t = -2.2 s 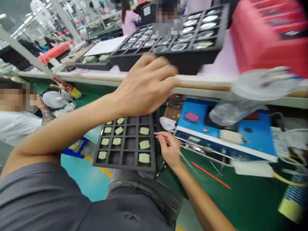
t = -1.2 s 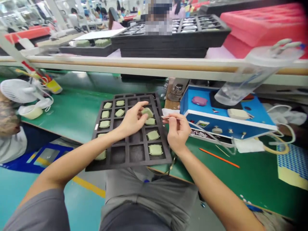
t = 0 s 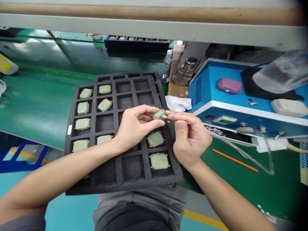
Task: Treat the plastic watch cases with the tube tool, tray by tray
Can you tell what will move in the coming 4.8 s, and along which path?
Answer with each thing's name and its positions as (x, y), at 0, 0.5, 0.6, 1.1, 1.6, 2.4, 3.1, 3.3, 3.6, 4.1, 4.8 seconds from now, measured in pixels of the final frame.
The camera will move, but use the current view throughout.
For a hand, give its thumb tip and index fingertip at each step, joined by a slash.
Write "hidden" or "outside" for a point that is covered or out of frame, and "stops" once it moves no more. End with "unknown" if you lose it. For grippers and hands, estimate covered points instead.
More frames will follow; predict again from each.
clear tube tool: (219, 137) (218, 136) (221, 135) (227, 137) (228, 137) (226, 138) (222, 136) (225, 136) (224, 140) (229, 149) (224, 144)
green watch case: (159, 115) (159, 115) (160, 115) (159, 112) (159, 111) (160, 114) (158, 113) (159, 112) (158, 112) (148, 102) (145, 99)
left hand: (169, 124)/(162, 114) (169, 124)/(162, 114) (169, 124)/(162, 114) (169, 120)/(159, 110) (167, 120)/(159, 110) (169, 124)/(160, 113) (168, 122)/(160, 113) (170, 121)/(159, 112) (165, 116)/(159, 109) (146, 96)/(152, 95) (106, 147)/(103, 143)

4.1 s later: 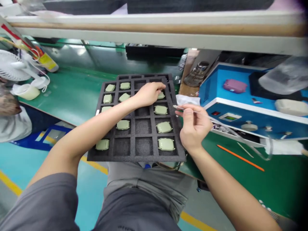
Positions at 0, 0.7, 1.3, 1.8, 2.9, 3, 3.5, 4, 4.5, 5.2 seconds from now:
clear tube tool: (224, 128) (219, 125) (222, 122) (225, 126) (221, 122) stops
green watch case: (123, 124) (126, 123) (123, 121) (169, 105) (170, 105) (171, 105) (171, 103) stops
left hand: (159, 90)/(165, 91) (124, 127)/(121, 125) (128, 122)/(124, 121) (169, 111)/(169, 99) (175, 113)/(173, 104) (175, 113)/(173, 104) (175, 111)/(171, 101) stops
right hand: (188, 109)/(182, 108) (185, 110)/(179, 110) (185, 108)/(179, 108) (190, 110)/(184, 106) (186, 109)/(180, 106) (186, 108)/(180, 105) (186, 106)/(179, 103) stops

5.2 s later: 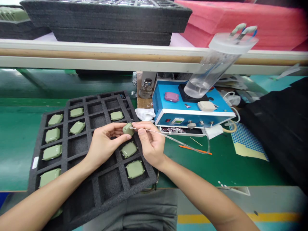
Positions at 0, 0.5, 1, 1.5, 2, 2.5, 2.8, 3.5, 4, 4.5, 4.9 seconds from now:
clear tube tool: (172, 139) (173, 141) (176, 145) (173, 148) (175, 146) (170, 145) (169, 143) (168, 143) (170, 141) stops
green watch case: (128, 129) (129, 130) (113, 107) stops
green watch case: (77, 128) (77, 128) (78, 131) (80, 133) (91, 125) (126, 134) (126, 134) (127, 133) (127, 131) stops
left hand: (134, 137)/(129, 126) (130, 135)/(130, 126) (105, 102)/(110, 95) (81, 135)/(79, 132) (93, 128)/(98, 115) (132, 139)/(128, 131) (133, 140)/(128, 132) (132, 139)/(129, 131) (131, 137)/(126, 128) stops
right hand: (140, 130)/(135, 128) (142, 131)/(136, 130) (141, 134)/(135, 133) (139, 136)/(135, 135) (141, 135)/(137, 134) (140, 135)/(135, 133) (140, 135)/(134, 135) (140, 136)/(134, 134) (138, 132)/(132, 131) stops

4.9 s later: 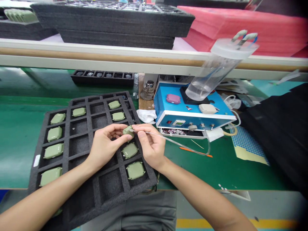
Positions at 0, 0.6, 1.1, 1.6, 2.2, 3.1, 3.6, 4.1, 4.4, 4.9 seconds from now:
clear tube tool: (172, 141) (173, 141) (173, 141) (173, 142) (172, 145) (171, 150) (172, 150) (172, 149) (172, 149) (167, 147)
green watch case: (128, 131) (128, 131) (129, 131) (129, 131) (127, 133) (114, 189) stops
green watch case: (79, 112) (79, 112) (79, 112) (79, 112) (79, 112) (79, 112) (105, 121) (130, 131) stops
left hand: (133, 136)/(129, 129) (134, 137)/(128, 129) (134, 138)/(128, 129) (134, 138)/(128, 129) (134, 136)/(130, 129) (68, 125)/(73, 127) unknown
right hand: (140, 133)/(135, 131) (140, 133)/(134, 131) (140, 133)/(134, 132) (140, 133)/(134, 132) (141, 134)/(134, 133) (144, 140)/(140, 138) unknown

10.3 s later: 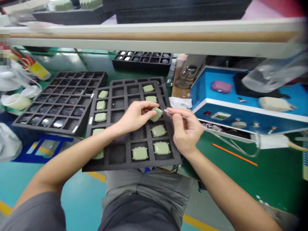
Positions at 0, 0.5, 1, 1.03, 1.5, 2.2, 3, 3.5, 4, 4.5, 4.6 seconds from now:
clear tube tool: (214, 133) (214, 134) (203, 133) (204, 134) (213, 137) (208, 128) (206, 126) (206, 125) (211, 123) (212, 123) (215, 126)
green watch case: (156, 114) (138, 133) stops
green watch case: (99, 155) (99, 155) (98, 162) (98, 162) (110, 121) (159, 112) (160, 112) (157, 111) (153, 106) (156, 106) (156, 107)
left hand: (157, 115)/(160, 109) (122, 132)/(130, 127) (99, 167)/(98, 157) (98, 167)/(97, 157) (112, 125)/(116, 116) (161, 117)/(162, 108) (161, 118)/(163, 110) (161, 115)/(160, 107) (156, 110)/(157, 102) unknown
right hand: (176, 114)/(170, 112) (175, 117)/(170, 115) (169, 119)/(167, 117) (170, 119)/(167, 117) (173, 116)/(169, 115) (173, 114)/(168, 112) (173, 115)/(168, 113) (173, 112)/(167, 111) (171, 102)/(166, 105) (173, 103)/(166, 105) (174, 105)/(166, 106)

